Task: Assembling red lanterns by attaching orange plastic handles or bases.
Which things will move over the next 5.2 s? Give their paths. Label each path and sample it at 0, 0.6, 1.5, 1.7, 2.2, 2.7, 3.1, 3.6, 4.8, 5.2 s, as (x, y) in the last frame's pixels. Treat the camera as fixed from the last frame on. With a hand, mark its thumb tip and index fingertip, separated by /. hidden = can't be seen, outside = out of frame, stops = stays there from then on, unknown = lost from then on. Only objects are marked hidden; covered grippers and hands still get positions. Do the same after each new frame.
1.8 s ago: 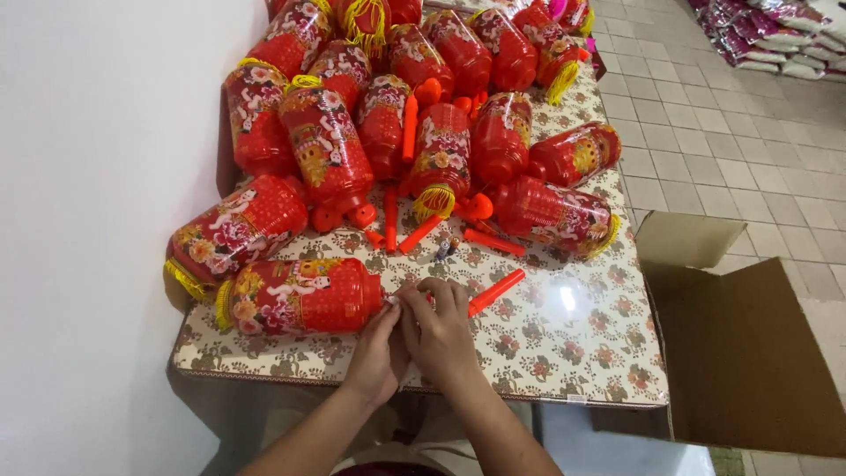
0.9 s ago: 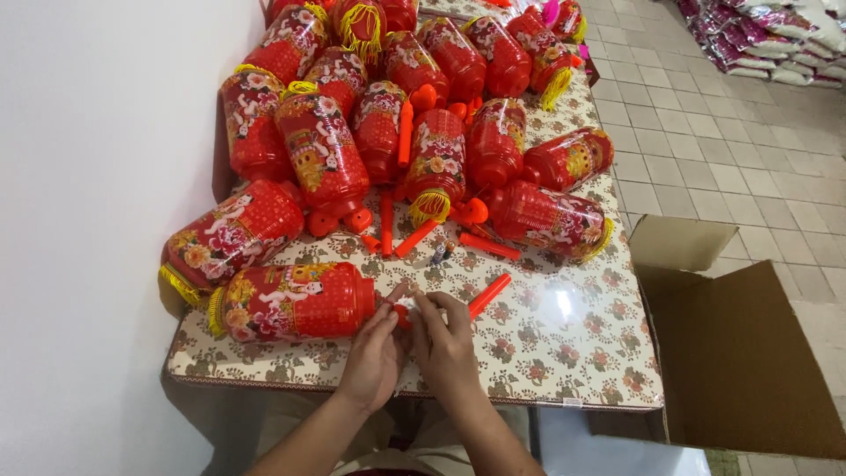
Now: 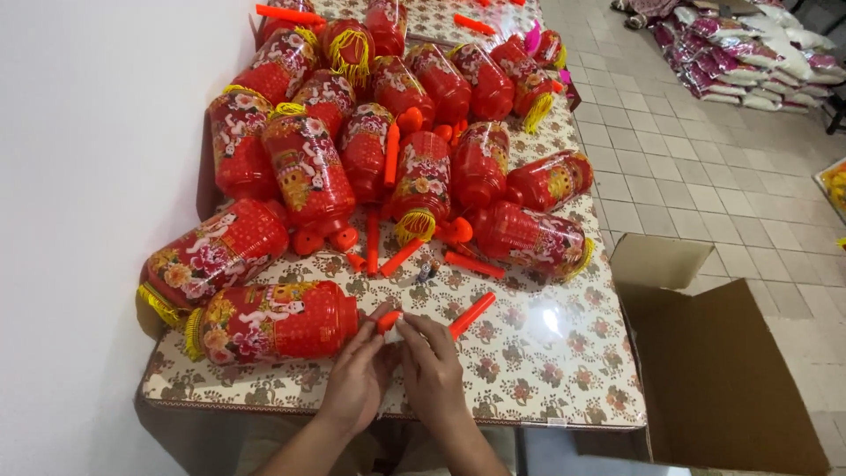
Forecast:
left hand: (380, 334)/(390, 302) (382, 333)/(389, 308) (384, 333)/(391, 305) (381, 338)/(388, 306) (386, 338)/(391, 311) (387, 338)/(390, 305) (385, 336)/(393, 303) (378, 339)/(373, 318) (388, 339)/(392, 309) (387, 337)/(392, 306)
right hand: (403, 339)/(399, 321) (392, 344)/(393, 331) (392, 347)/(391, 326) (394, 349)/(393, 328) (393, 349)/(390, 329) (407, 343)/(400, 332) (418, 330)/(412, 320) (397, 346)/(389, 331) stops

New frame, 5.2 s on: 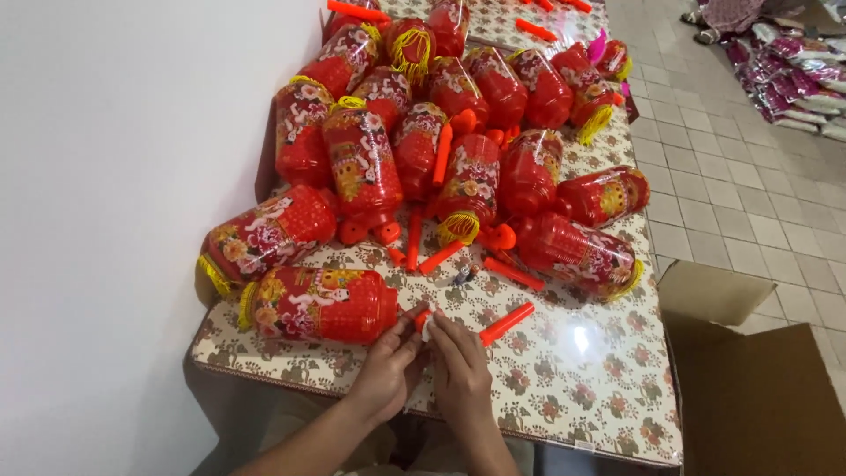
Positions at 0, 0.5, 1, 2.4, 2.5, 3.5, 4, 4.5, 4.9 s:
round orange plastic cap: (422, 320) (425, 320) (429, 316) (398, 316) (395, 313) (397, 315) (402, 319) (411, 316) (414, 317)
left hand: (420, 334)/(427, 304) (418, 335)/(427, 306) (416, 332)/(428, 305) (405, 327)/(425, 312) (405, 327)/(429, 315) (406, 325)/(427, 321) (404, 323)/(424, 310) (408, 322)/(425, 308) (413, 324)/(429, 308)
right hand: (433, 341)/(430, 323) (434, 342)/(429, 324) (425, 345)/(427, 331) (419, 334)/(420, 328) (413, 341)/(416, 332) (414, 332)/(416, 329) (416, 335)/(416, 331) stops

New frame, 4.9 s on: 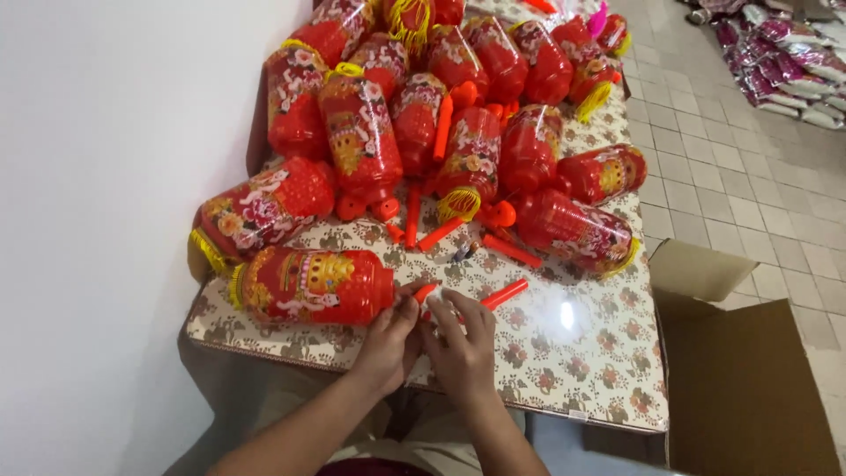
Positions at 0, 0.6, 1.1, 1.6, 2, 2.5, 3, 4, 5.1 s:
red lantern with yellow tassel: (315, 286) (315, 286) (356, 275) (410, 286) (413, 293) (425, 302) (429, 315) (425, 327) (444, 315)
round orange plastic cap: (426, 292) (440, 304) (476, 304) (472, 283) stops
small white tissue: (434, 299) (439, 299) (476, 291) (513, 282) (451, 286) (470, 297) (479, 306) (476, 310) (499, 314)
left hand: (415, 300)/(430, 285) (416, 307)/(431, 289) (409, 338)/(435, 256) (428, 335)/(429, 243) (439, 327)/(434, 240) (460, 343)/(440, 246) (459, 350)/(425, 246) (459, 372)/(417, 261) (456, 352)/(435, 251)
right hand: (423, 314)/(430, 300) (431, 304)/(436, 294) (464, 300)/(459, 289) (514, 285)/(512, 268) (460, 300)/(453, 273) (479, 303)/(467, 292) (487, 312)/(482, 306) (487, 316)/(474, 312) (497, 353)/(504, 298)

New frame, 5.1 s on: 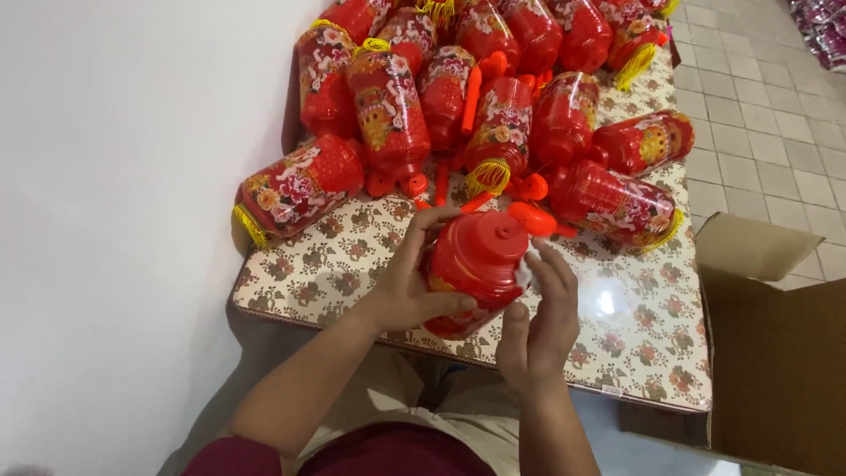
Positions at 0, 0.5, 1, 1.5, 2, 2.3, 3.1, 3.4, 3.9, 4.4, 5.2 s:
red lantern with yellow tassel: (471, 275) (470, 279) (460, 290) (456, 292) (450, 299) (450, 292) (449, 299) (451, 305) (454, 284) (456, 297) (470, 289)
small white tissue: (525, 271) (533, 256) (502, 264) (504, 266) (495, 274) (516, 254) (501, 263) (495, 269) (488, 274) (512, 245) (526, 247)
left hand: (481, 310)/(461, 212) (467, 297)/(465, 207) (478, 319)/(460, 225) (463, 316)/(457, 229) (451, 309)/(456, 230) (457, 306)/(457, 225) (441, 306)/(460, 234) (433, 305)/(464, 237) (438, 266)/(460, 214) (430, 272)/(461, 224) (456, 274)/(443, 213)
right hand: (522, 308)/(530, 256) (532, 299)/(540, 247) (493, 302)/(512, 253) (504, 303)/(509, 254) (499, 307)/(498, 276) (505, 311)/(497, 273) (512, 294)/(501, 262) (511, 305)/(503, 273) (489, 319)/(493, 294) (486, 323)/(519, 252) (459, 311)/(536, 255)

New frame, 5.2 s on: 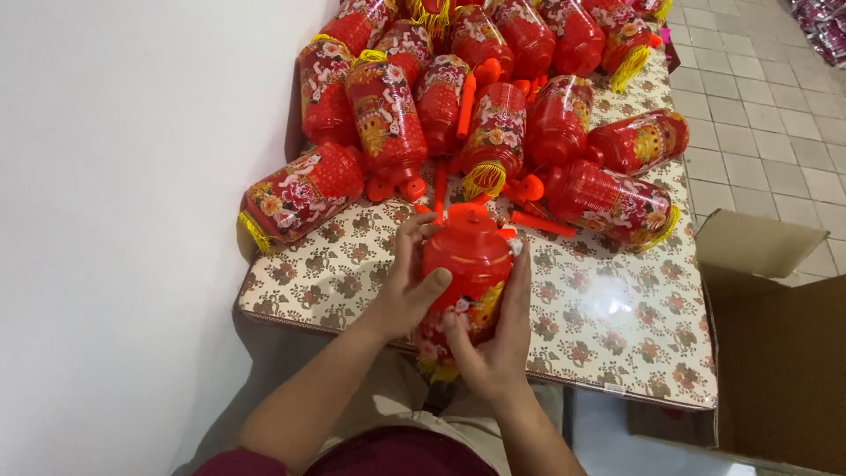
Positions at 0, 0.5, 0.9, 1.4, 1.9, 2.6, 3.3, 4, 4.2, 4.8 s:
red lantern with yellow tassel: (463, 288) (440, 285) (435, 282) (431, 279) (448, 279) (446, 274) (437, 264) (439, 271) (446, 282) (448, 290)
small white tissue: (516, 246) (457, 304) (428, 327) (443, 329) (498, 251) (474, 256) (434, 310) (449, 306) (482, 256) (496, 240)
left hand: (448, 273)/(437, 216) (439, 287)/(434, 225) (419, 267)/(425, 219) (406, 259)/(417, 218) (429, 280)/(431, 222) (432, 282)/(438, 229) (416, 260)/(415, 225) (413, 259)/(426, 233) (423, 268)/(438, 229) (423, 277)/(441, 243)
right hand: (453, 310)/(525, 253) (415, 370)/(456, 320) (407, 404)/(416, 347) (415, 411)/(434, 350) (436, 329)/(490, 262) (438, 344)/(478, 271) (405, 384)/(423, 327) (412, 382)/(440, 321) (440, 337)/(478, 269) (486, 300)/(505, 243)

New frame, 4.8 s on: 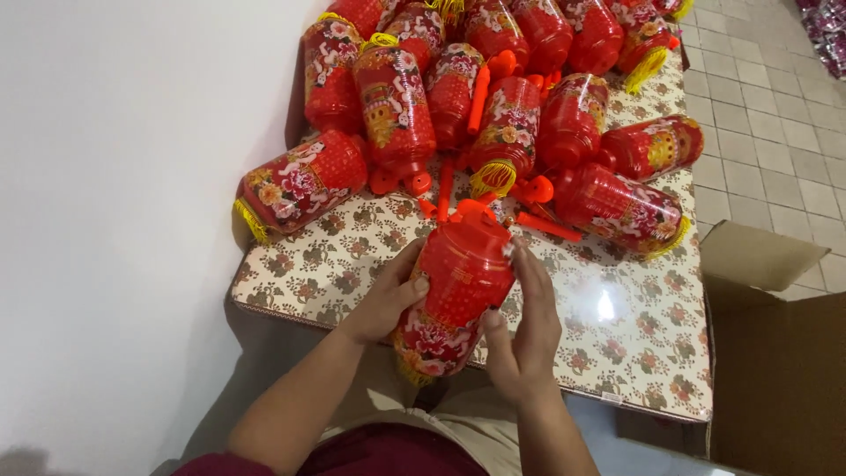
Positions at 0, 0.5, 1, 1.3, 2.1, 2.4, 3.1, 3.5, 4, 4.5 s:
red lantern with yellow tassel: (453, 294) (438, 271) (437, 265) (451, 286) (441, 282) (440, 295) (448, 292) (450, 292) (445, 280) (449, 277)
small white tissue: (510, 247) (442, 328) (455, 283) (492, 273) (471, 287) (475, 268) (489, 265) (506, 250) (477, 281) (492, 251)
left hand: (429, 280)/(447, 243) (415, 250)/(441, 230) (430, 271)/(417, 206) (439, 299)/(442, 224) (435, 294)/(434, 228) (441, 312)/(439, 237) (445, 314)/(445, 234) (443, 305)/(446, 237) (426, 279)/(429, 226) (434, 278)/(441, 236)
right hand: (496, 310)/(519, 250) (405, 403)/(437, 348) (418, 370)/(453, 306) (448, 343)/(499, 283) (426, 366)/(471, 300) (443, 333)/(482, 274) (449, 331)/(501, 272) (463, 328)/(515, 261) (425, 366)/(477, 296) (450, 327)/(496, 260)

